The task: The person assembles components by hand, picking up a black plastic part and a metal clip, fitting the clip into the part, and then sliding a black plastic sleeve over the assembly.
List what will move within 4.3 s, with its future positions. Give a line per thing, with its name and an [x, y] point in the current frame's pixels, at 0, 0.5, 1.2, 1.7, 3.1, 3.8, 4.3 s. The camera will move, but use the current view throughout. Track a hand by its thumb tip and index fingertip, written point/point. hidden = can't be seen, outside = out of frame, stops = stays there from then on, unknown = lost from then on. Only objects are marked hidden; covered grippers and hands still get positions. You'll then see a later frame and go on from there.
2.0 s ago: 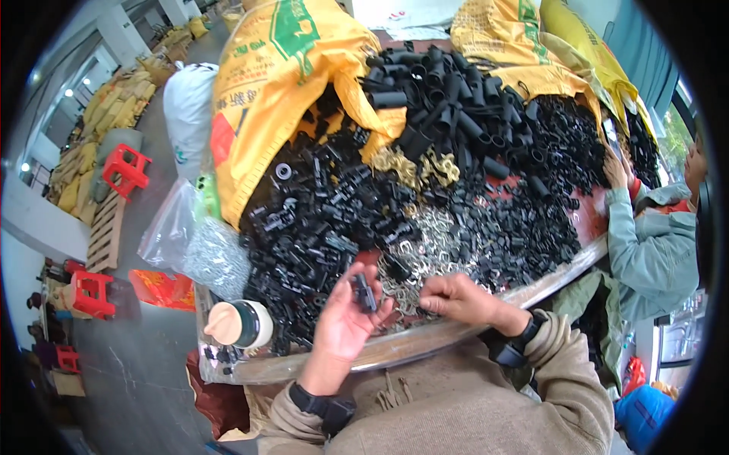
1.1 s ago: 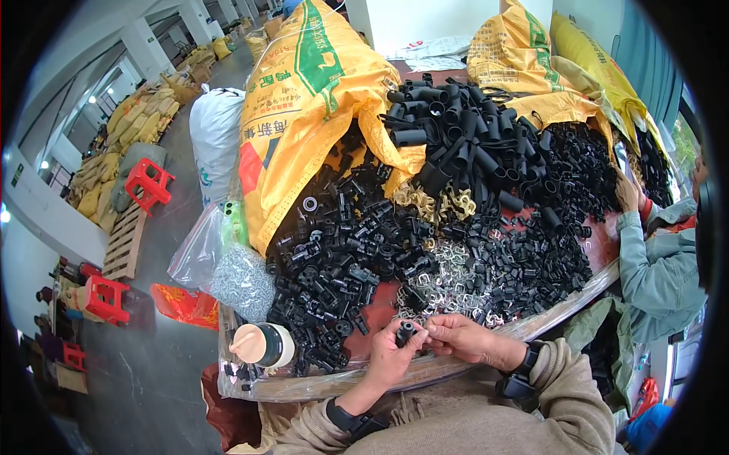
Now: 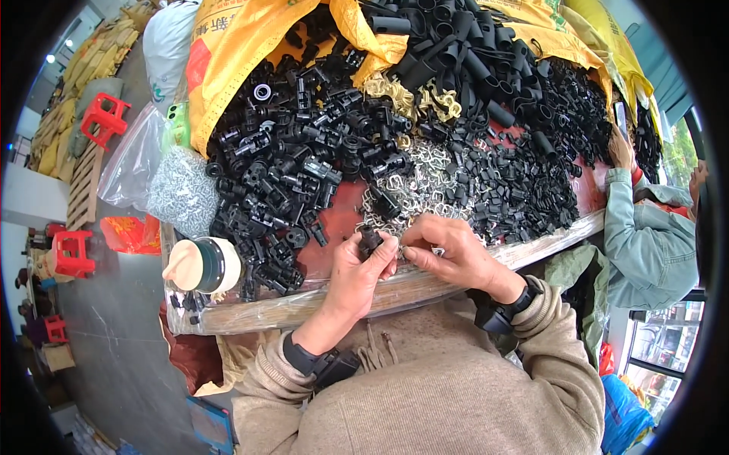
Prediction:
black plastic valve part: [370, 242] [374, 244] [404, 243] [402, 251] [402, 243] stops
small metal clip: [401, 247] [402, 246] hidden hidden [441, 234] [419, 260] hidden
left hand: [393, 241]/[392, 245] [394, 242]/[396, 245] [391, 245]/[403, 235] [402, 262]/[414, 252] [391, 253]/[404, 239] [393, 251]/[408, 241] [390, 250]/[401, 238]
right hand: [411, 250]/[412, 242] [409, 252]/[411, 248] [415, 256]/[413, 251] [411, 267]/[414, 262] [441, 221]/[443, 222] [426, 251]/[424, 242] [424, 246]/[427, 249]

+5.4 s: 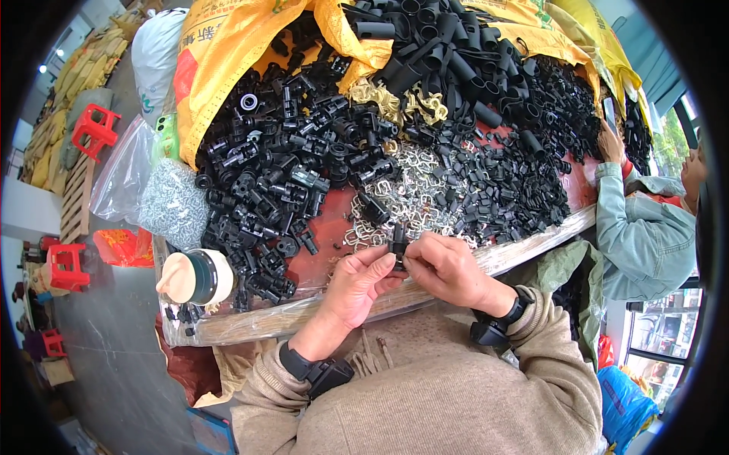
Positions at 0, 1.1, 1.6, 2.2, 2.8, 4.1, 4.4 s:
brass-coloured lever clip: hidden [435, 118] [426, 164] [402, 260] [397, 264] [392, 257] [397, 257]
small black plastic cap: hidden hidden hidden hidden hidden [445, 187] [436, 221]
right hand: [409, 262]/[414, 256] [436, 127]/[436, 120] [438, 165]/[448, 161] [404, 253]/[408, 247] [401, 254]/[404, 252] [449, 192]/[448, 188] [443, 216]/[434, 207]

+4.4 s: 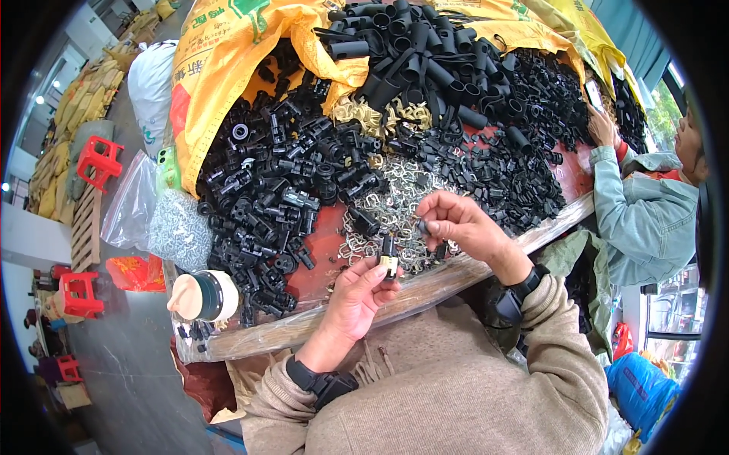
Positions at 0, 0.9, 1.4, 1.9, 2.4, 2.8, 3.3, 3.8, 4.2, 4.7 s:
black plastic valve part: [387, 255] [388, 250] [387, 257] [374, 260] [379, 265] [373, 270] [392, 265] [388, 277] [388, 276] [388, 288]
black plastic sleeve: [472, 118] [472, 118] [472, 118] [472, 118] [462, 122] [511, 136] [432, 250] [430, 255] [416, 277] [414, 286]
brass-coloured lever clip: [388, 265] [388, 257] [380, 264] [372, 270] [377, 274] [371, 278] [384, 271] [377, 275] [386, 275] [386, 286]
small black plastic cap: [423, 227] [398, 268] hidden hidden hidden hidden hidden hidden hidden hidden
left hand: [379, 267]/[389, 259] [381, 265]/[387, 253] [370, 265]/[379, 259] [363, 264]/[376, 261] [367, 269]/[376, 261] [360, 275]/[368, 267] [376, 272]/[382, 256] [371, 277]/[378, 262] [390, 277]/[392, 263] [391, 292]/[395, 278]
right hand: [428, 222]/[420, 214] [404, 264]/[398, 258] [393, 267]/[388, 245] [411, 218]/[410, 196] [470, 134]/[477, 125] [512, 111]/[494, 124] [425, 270]/[408, 239] [428, 273]/[411, 239] [420, 291]/[403, 261] [415, 304]/[393, 273]

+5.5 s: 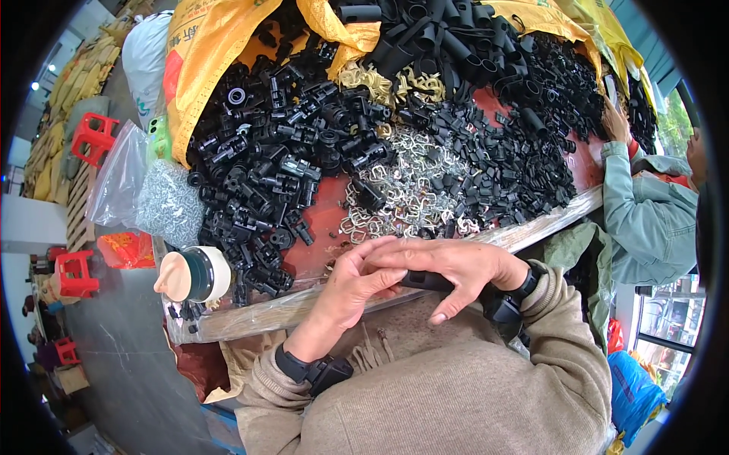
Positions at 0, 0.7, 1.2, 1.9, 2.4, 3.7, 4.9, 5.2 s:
black plastic valve part: [403, 279] [383, 312] [381, 303] hidden hidden hidden hidden hidden
black plastic valve part: [368, 195] [368, 195] [368, 195] [368, 195] [368, 195] hidden [349, 238] [339, 232]
black plastic sleeve: [429, 281] [415, 316] [408, 305] [434, 311] [442, 306] hidden hidden hidden
left hand: [396, 265]/[391, 237] [387, 250]/[376, 199] [374, 235]/[374, 197] [390, 288]/[387, 225] [402, 298]/[395, 230] [375, 216]/[375, 194] [336, 239]/[359, 226] [339, 228]/[351, 220]
right hand: [434, 324]/[379, 262] [430, 352]/[367, 301] [423, 322]/[368, 294] [391, 346]/[358, 314] [385, 339]/[368, 314] [576, 256]/[581, 243] [427, 222]/[425, 212] [412, 225]/[412, 217]

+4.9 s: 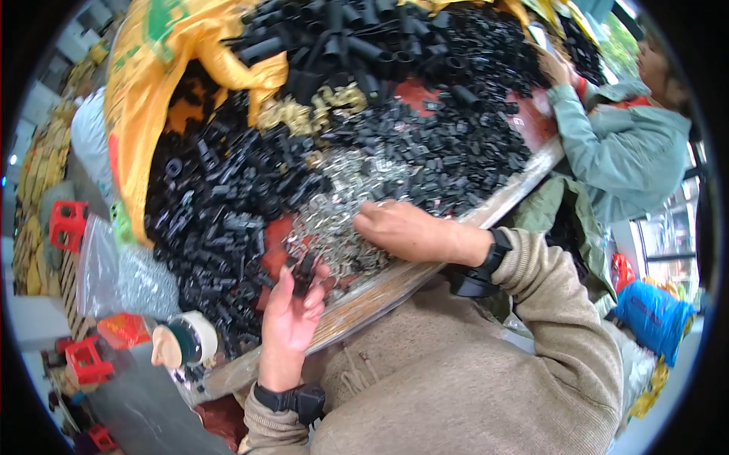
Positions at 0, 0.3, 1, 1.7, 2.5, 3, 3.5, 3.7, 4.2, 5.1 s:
black plastic valve part: [303, 274] [296, 269] [307, 270] [327, 269] [320, 266] [319, 273] [297, 276] [294, 273] [290, 276] [295, 284]
left hand: [291, 278]/[311, 259] [294, 266]/[306, 253] [328, 265]/[320, 263] [344, 262]/[332, 260] [342, 263]/[343, 269] [341, 266]/[343, 267] [322, 270]/[322, 273] [318, 266]/[317, 267] [313, 270]/[313, 271] [317, 276]/[317, 275]
right hand: [378, 233]/[373, 225] [366, 241]/[363, 233] [368, 254]/[358, 243] [338, 249]/[338, 248] [354, 261]/[349, 258] [359, 266]/[354, 258] [413, 326]/[398, 313] [380, 305]/[365, 289] [367, 285]/[352, 278] [388, 284]/[374, 280]

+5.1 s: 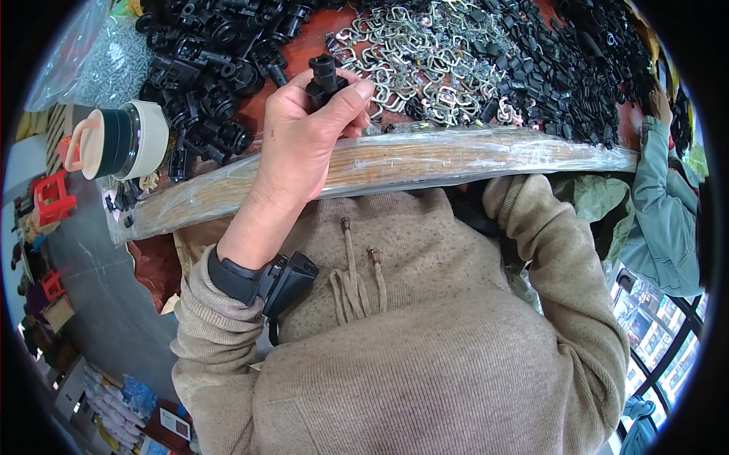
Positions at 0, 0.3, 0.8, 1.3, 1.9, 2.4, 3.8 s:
black plastic valve part: [325, 82] [324, 77] [327, 79] [319, 79] [331, 89] [359, 76] [497, 97]
left hand: [368, 84]/[363, 86] [369, 79]/[364, 81] [370, 84]/[365, 85] [358, 81]/[358, 87] [370, 91]/[369, 94] [395, 76]/[394, 82] [510, 85]/[528, 51]

